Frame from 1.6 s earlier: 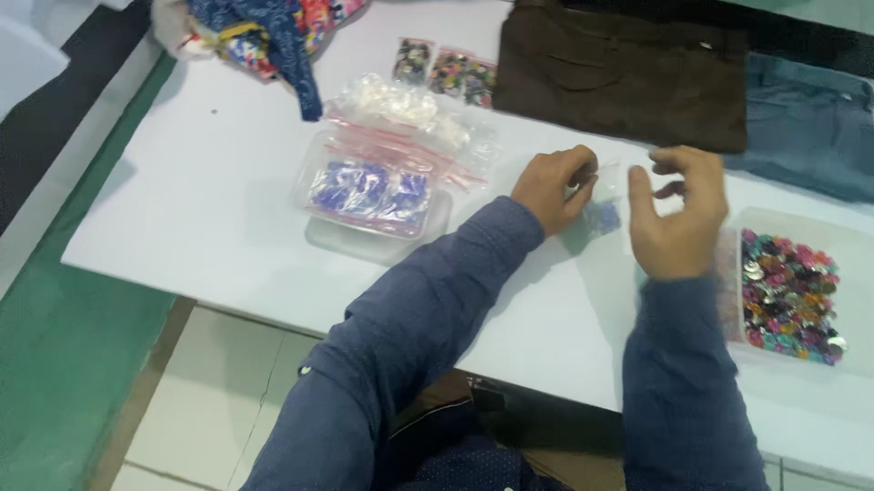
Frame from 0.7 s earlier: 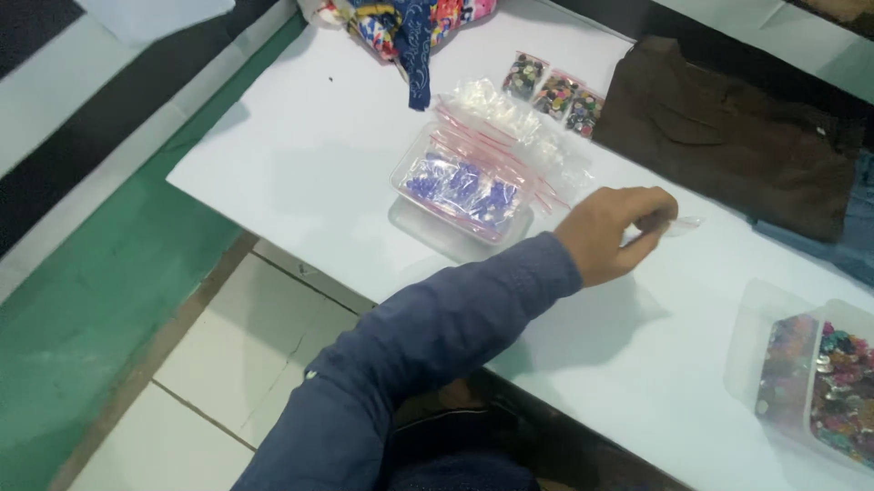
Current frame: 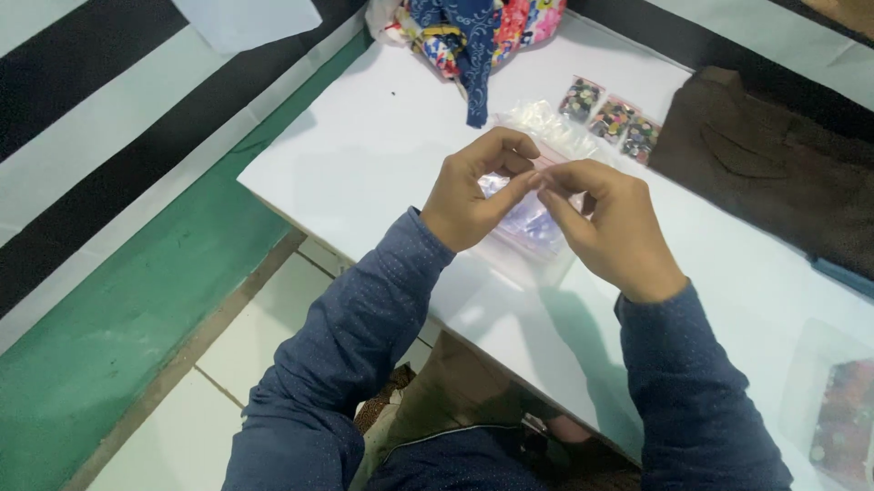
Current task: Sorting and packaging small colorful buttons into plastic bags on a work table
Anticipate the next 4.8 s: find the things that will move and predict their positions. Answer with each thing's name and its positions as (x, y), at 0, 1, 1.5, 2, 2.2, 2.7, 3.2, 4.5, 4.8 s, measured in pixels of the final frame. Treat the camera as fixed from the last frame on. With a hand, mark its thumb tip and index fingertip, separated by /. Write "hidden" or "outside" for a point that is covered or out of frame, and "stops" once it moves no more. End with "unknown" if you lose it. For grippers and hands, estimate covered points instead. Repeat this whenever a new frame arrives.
small zip bag of blue buttons: (537, 198) (486, 201) (487, 190) (497, 191) stops
left hand: (538, 179)/(536, 157) (471, 180)/(475, 171) (478, 221)/(472, 217) (478, 231)/(477, 216) (520, 242)/(535, 212) (717, 379)/(719, 327) outside outside outside
right hand: (543, 192)/(537, 169) (486, 199)/(485, 185) (493, 209)/(488, 192) (621, 236)/(621, 222) (663, 275)/(668, 260) (734, 409)/(747, 375) outside outside outside

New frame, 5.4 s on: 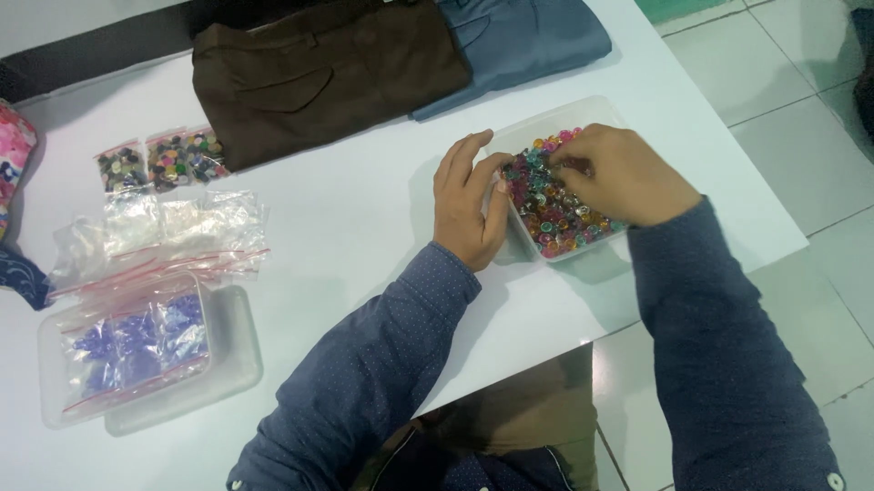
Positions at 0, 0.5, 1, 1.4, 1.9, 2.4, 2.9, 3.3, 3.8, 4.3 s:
left hand: (497, 184)/(510, 159) (494, 180)/(511, 160) (516, 173)/(529, 165) (537, 177)/(549, 158) (555, 157)/(552, 155) (539, 166)/(534, 173) (535, 168)/(547, 163) (541, 179)/(542, 185) (534, 165)/(546, 150) (536, 166)/(543, 151)
right hand: (561, 170)/(555, 158) (568, 199)/(562, 188) (580, 205)/(569, 205) (624, 183)/(606, 125) (625, 187)/(610, 129) (619, 187)/(596, 144) (601, 191)/(586, 167) (597, 193)/(581, 174) (578, 190)/(575, 172) (550, 200)/(546, 186)

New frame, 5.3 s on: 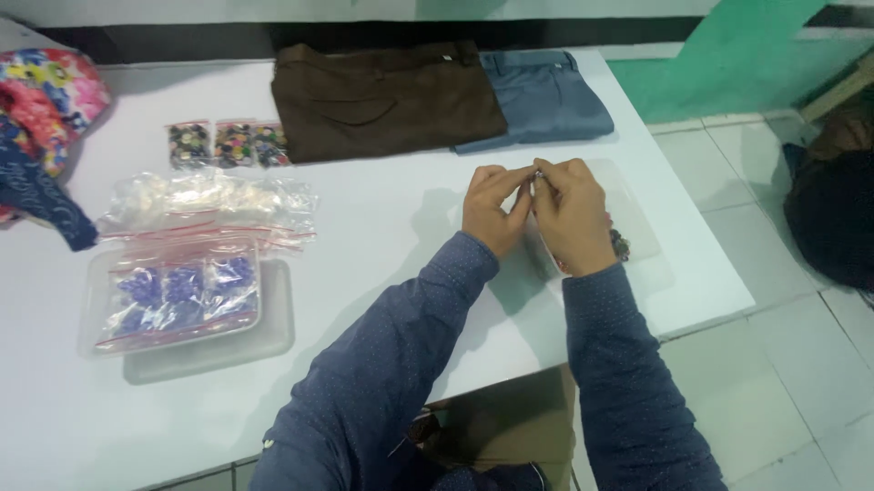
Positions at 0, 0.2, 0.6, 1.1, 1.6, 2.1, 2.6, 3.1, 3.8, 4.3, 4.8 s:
translucent blue button: (534, 175) (500, 166) (404, 199) (400, 208) (396, 219) (402, 221) (392, 216) stops
translucent blue button: (539, 173) (505, 164) (412, 197) (407, 209) (403, 219) (409, 223) (400, 217) stops
left hand: (525, 187)/(535, 171) (493, 181)/(499, 162) (394, 204)/(400, 196) (386, 209)/(395, 202) (399, 217)/(398, 213) (413, 222)/(404, 209) (513, 233)/(530, 222) (583, 244)/(586, 247) (537, 194)/(564, 199) (530, 197)/(552, 204) (535, 192)/(554, 199)
right hand: (542, 181)/(535, 164) (505, 176)/(501, 156) (417, 200)/(409, 188) (411, 212)/(407, 197) (414, 217)/(410, 206) (426, 227)/(423, 215) (576, 265)/(562, 255) (678, 235)/(637, 246) (582, 249)/(563, 246) (593, 217)/(572, 200) (593, 229)/(576, 224)

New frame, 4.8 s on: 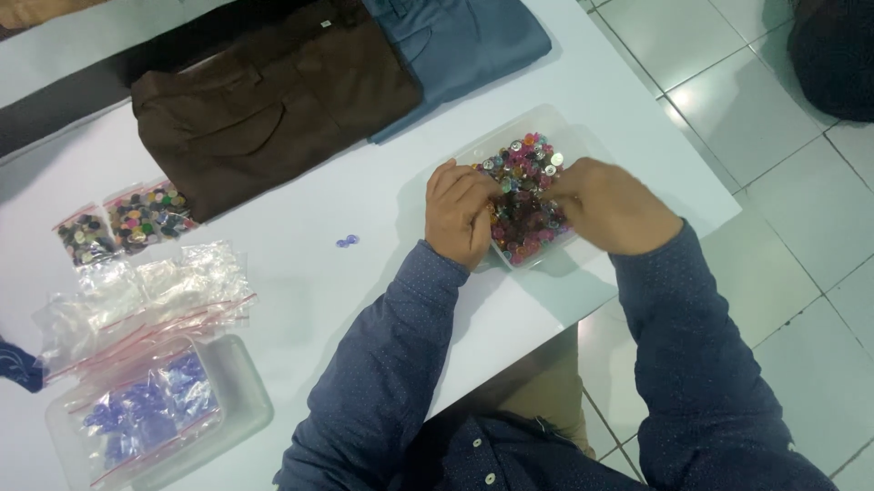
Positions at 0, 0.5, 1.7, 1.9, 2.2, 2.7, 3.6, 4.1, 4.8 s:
left hand: (478, 197)/(502, 197) (483, 202)/(501, 196) (495, 185)/(498, 168) (486, 183)/(493, 167) (473, 178)/(483, 161) (475, 178)/(479, 162) (478, 183)/(483, 168) (479, 183)/(484, 170) (487, 201)/(492, 188)
right hand: (559, 203)/(539, 198) (534, 171)/(528, 161) (521, 233)/(519, 252) (516, 228)/(530, 248) (534, 199)/(533, 193) (513, 184)/(507, 174) (538, 165)/(530, 158) (519, 189)/(510, 182) (501, 202)/(499, 182)

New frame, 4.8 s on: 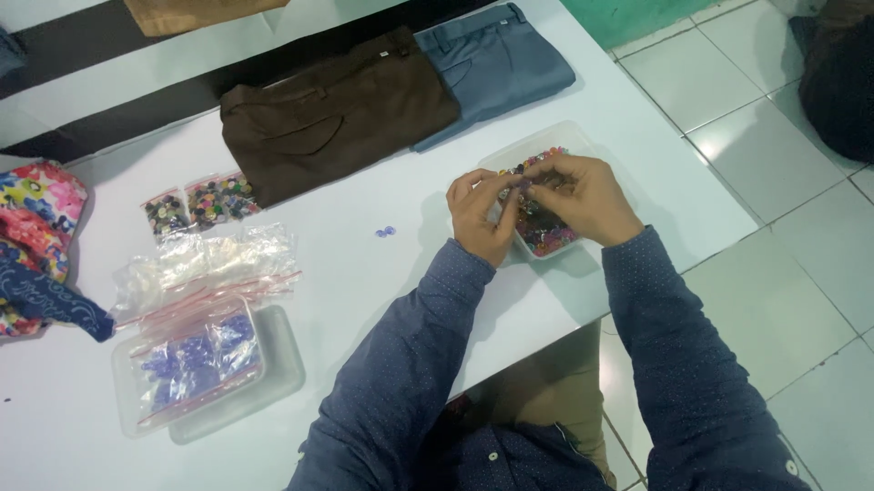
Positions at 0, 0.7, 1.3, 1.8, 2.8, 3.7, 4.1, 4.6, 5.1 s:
translucent blue button: (518, 181) (408, 241) (390, 253) stops
translucent blue button: (526, 183) (417, 239) (396, 251) stops
left hand: (514, 189)/(519, 176) (408, 247)/(406, 238) (386, 264)/(388, 258) (403, 306)/(403, 296) (526, 206)/(533, 198) (538, 195)/(537, 199) (543, 175)/(557, 162) (494, 158)/(531, 146) (520, 169)/(523, 167)
right hand: (526, 191)/(525, 175) (414, 248)/(406, 239) (400, 259)/(394, 251) (403, 260)/(399, 249) (472, 333)/(474, 313) (512, 309)/(515, 317) (540, 288)/(532, 280) (543, 221)/(536, 218) (575, 197)/(568, 177)

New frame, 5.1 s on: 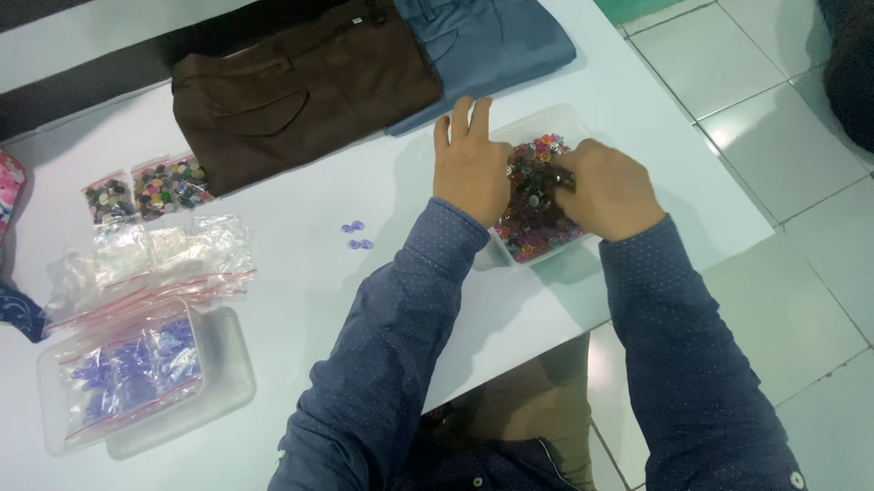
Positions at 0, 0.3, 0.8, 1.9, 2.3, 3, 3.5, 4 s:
left hand: (501, 159)/(505, 156) (499, 181)/(500, 177) (495, 177)/(508, 169) (516, 156)/(523, 152) (491, 166)/(502, 160) (487, 160)/(499, 152) (483, 161)/(493, 154) (493, 159)/(498, 145)
right hand: (562, 191)/(557, 169) (556, 197)/(539, 168) (560, 172)/(542, 151) (562, 186)/(550, 170) (547, 201)/(542, 188) (553, 186)/(544, 163) (501, 201)/(495, 186) (512, 161)/(503, 147)

